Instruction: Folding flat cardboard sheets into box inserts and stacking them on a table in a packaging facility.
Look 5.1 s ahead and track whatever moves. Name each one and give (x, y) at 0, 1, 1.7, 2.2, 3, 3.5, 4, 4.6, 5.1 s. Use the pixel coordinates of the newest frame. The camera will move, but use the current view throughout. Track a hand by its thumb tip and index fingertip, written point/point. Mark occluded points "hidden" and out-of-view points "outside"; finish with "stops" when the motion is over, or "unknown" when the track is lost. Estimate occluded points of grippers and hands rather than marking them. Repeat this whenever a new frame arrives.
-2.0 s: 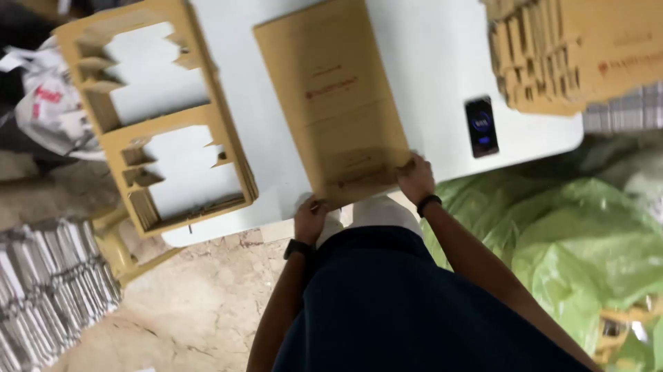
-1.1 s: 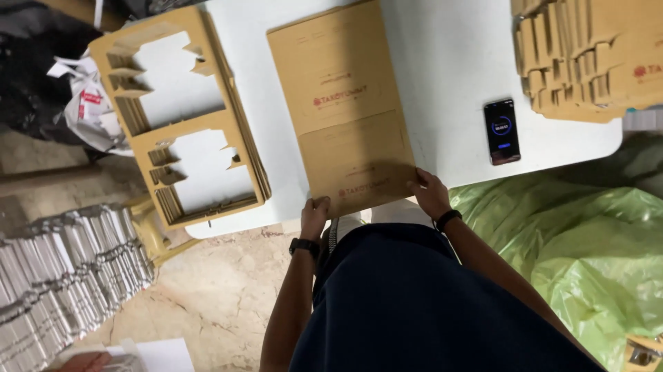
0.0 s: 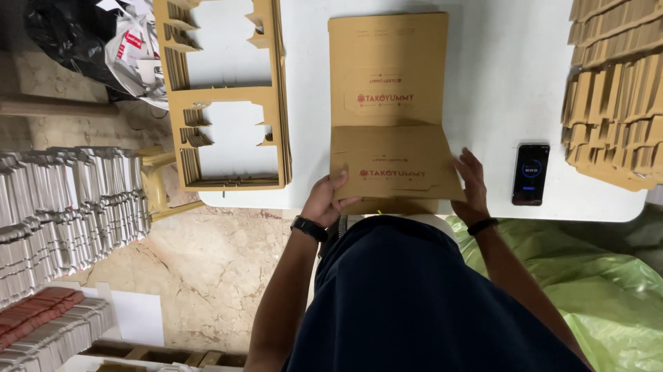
bunch of printed brown die-cut cardboard sheets: (390, 116) (391, 75) (395, 111) (400, 118) (388, 121) stops
left hand: (346, 169)/(351, 170) (350, 69)/(343, 82) (342, 90)/(340, 99) (350, 121)/(349, 114) (353, 186)/(342, 178) (350, 220)/(335, 184) (350, 193)/(340, 195) (358, 199)/(349, 198) (359, 201)/(347, 201)
right hand: (453, 188)/(453, 157) (437, 54)/(438, 72) (447, 96)/(450, 111) (457, 125)/(456, 116) (428, 192)/(441, 180) (425, 217)/(433, 181) (348, 201)/(360, 209) (346, 195)/(361, 203) (359, 192)/(365, 196)

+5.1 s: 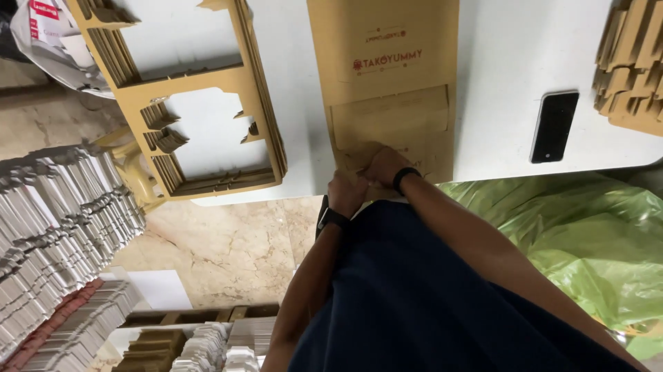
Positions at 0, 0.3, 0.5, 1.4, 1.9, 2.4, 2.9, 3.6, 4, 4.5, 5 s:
bunch of printed brown die-cut cardboard sheets: (390, 91) (386, 91) (387, 92) (387, 81) (390, 77) (391, 76) (386, 82) (385, 80) (381, 83) (389, 80) (393, 83)
left hand: (365, 186)/(352, 185) (373, 181)/(354, 181) (358, 157)/(330, 163) (343, 154)/(341, 168) (352, 151)/(343, 168) (352, 157)/(344, 169) (357, 150)/(338, 154) (344, 147)/(338, 147) (354, 159)/(348, 159) (370, 165)/(331, 144) (378, 175)/(351, 168)
right hand: (365, 177)/(371, 179) (361, 170)/(368, 178) (360, 180)/(369, 187) (353, 165)/(362, 173) (354, 163)/(370, 170) (361, 157)/(373, 166) (362, 159)/(366, 168) (358, 158)/(368, 166) (357, 164)/(362, 167) (359, 156)/(367, 163) (462, 146)/(467, 155)

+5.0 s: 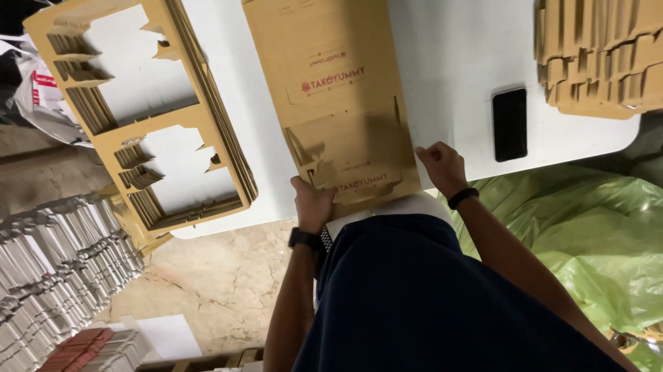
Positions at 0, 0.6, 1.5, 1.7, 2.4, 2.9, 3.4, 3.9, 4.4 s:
left hand: (335, 186)/(310, 183) (393, 141)/(345, 104) (391, 175)/(370, 114) (391, 177)/(369, 115) (383, 172)/(368, 115) (392, 155)/(356, 114) (376, 160)/(360, 115) (384, 156)/(358, 116) (386, 165)/(362, 119)
right hand: (416, 151)/(425, 159) (393, 163)/(402, 172) (392, 158)/(393, 165) (392, 165)/(386, 168) (387, 156)/(400, 169) (392, 151)/(403, 157) (378, 154)/(402, 164) (390, 133)/(390, 156) (401, 131)/(405, 145)

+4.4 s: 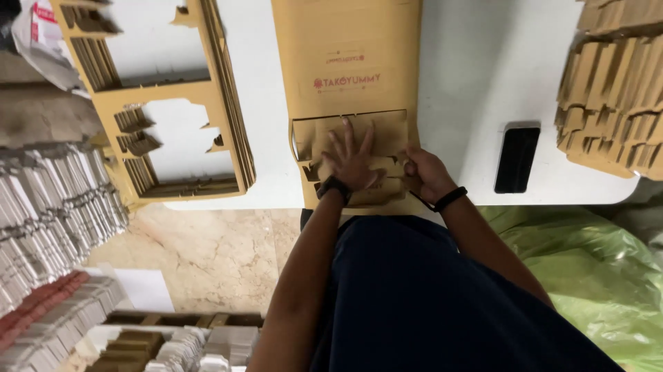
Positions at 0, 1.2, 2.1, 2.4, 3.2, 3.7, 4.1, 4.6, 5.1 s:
bunch of printed brown die-cut cardboard sheets: (348, 99) (348, 105) (375, 120) (378, 122) (358, 110) (380, 121) (413, 236) (496, 236) (354, 124)
bunch of brown Takoyummy box blanks: hidden (349, 149) (352, 172) (362, 188) outside outside stops
left hand: (385, 173)/(370, 124) (367, 200)/(354, 187) (367, 191)/(361, 178) (368, 184)/(361, 171) (365, 212)/(362, 204) (367, 175)/(359, 162) unknown
right hand: (407, 143)/(408, 158) (367, 184)/(370, 195) (366, 191)/(375, 182) (402, 211)/(401, 200) outside outside (465, 183)/(469, 169) (470, 199)/(476, 178) (390, 170)/(397, 166)

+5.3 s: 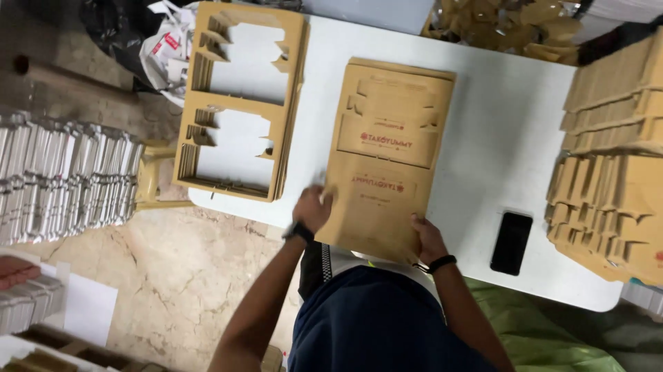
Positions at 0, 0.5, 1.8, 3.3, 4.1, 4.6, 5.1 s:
bunch of printed brown die-cut cardboard sheets: (383, 163) (379, 163) (371, 143) (373, 153) (372, 168) stops
left hand: (332, 193)/(324, 189) (327, 216)/(320, 213) (328, 220)/(328, 222) (317, 222)/(309, 224) (318, 226)/(302, 197) (368, 240)/(397, 205) (338, 190)/(330, 170)
right hand: (404, 210)/(410, 210) (401, 211)/(418, 212) (339, 222)/(346, 231) (345, 235)/(363, 242) (403, 248)/(411, 259) (386, 265)/(385, 269) (389, 258)/(389, 271)

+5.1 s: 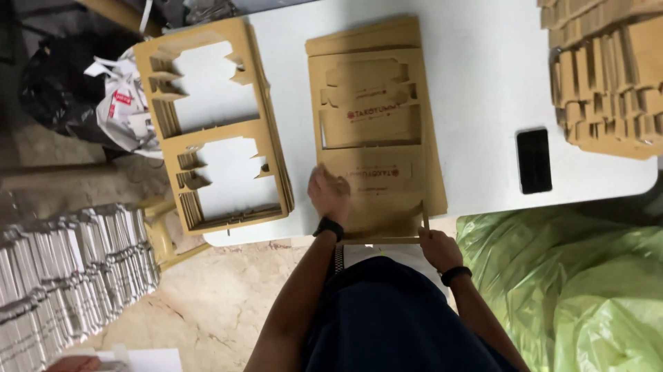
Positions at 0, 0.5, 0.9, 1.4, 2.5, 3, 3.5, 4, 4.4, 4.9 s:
left hand: (344, 185)/(328, 168) (341, 169)/(339, 179) (339, 172)/(335, 181) (346, 165)/(337, 180) (331, 196)/(328, 198) (341, 197)/(333, 201) (351, 210)/(335, 204) (348, 187)/(338, 192) (338, 194)/(324, 183) (365, 188)/(361, 181)
right hand: (419, 230)/(423, 243) (399, 195)/(401, 205) (350, 182)/(357, 193) (353, 182)/(360, 193) (338, 196)/(346, 207) (350, 195)/(359, 201) (350, 213)/(359, 223) (354, 204)/(362, 210) (344, 187)/(357, 198) (353, 194)/(356, 202)

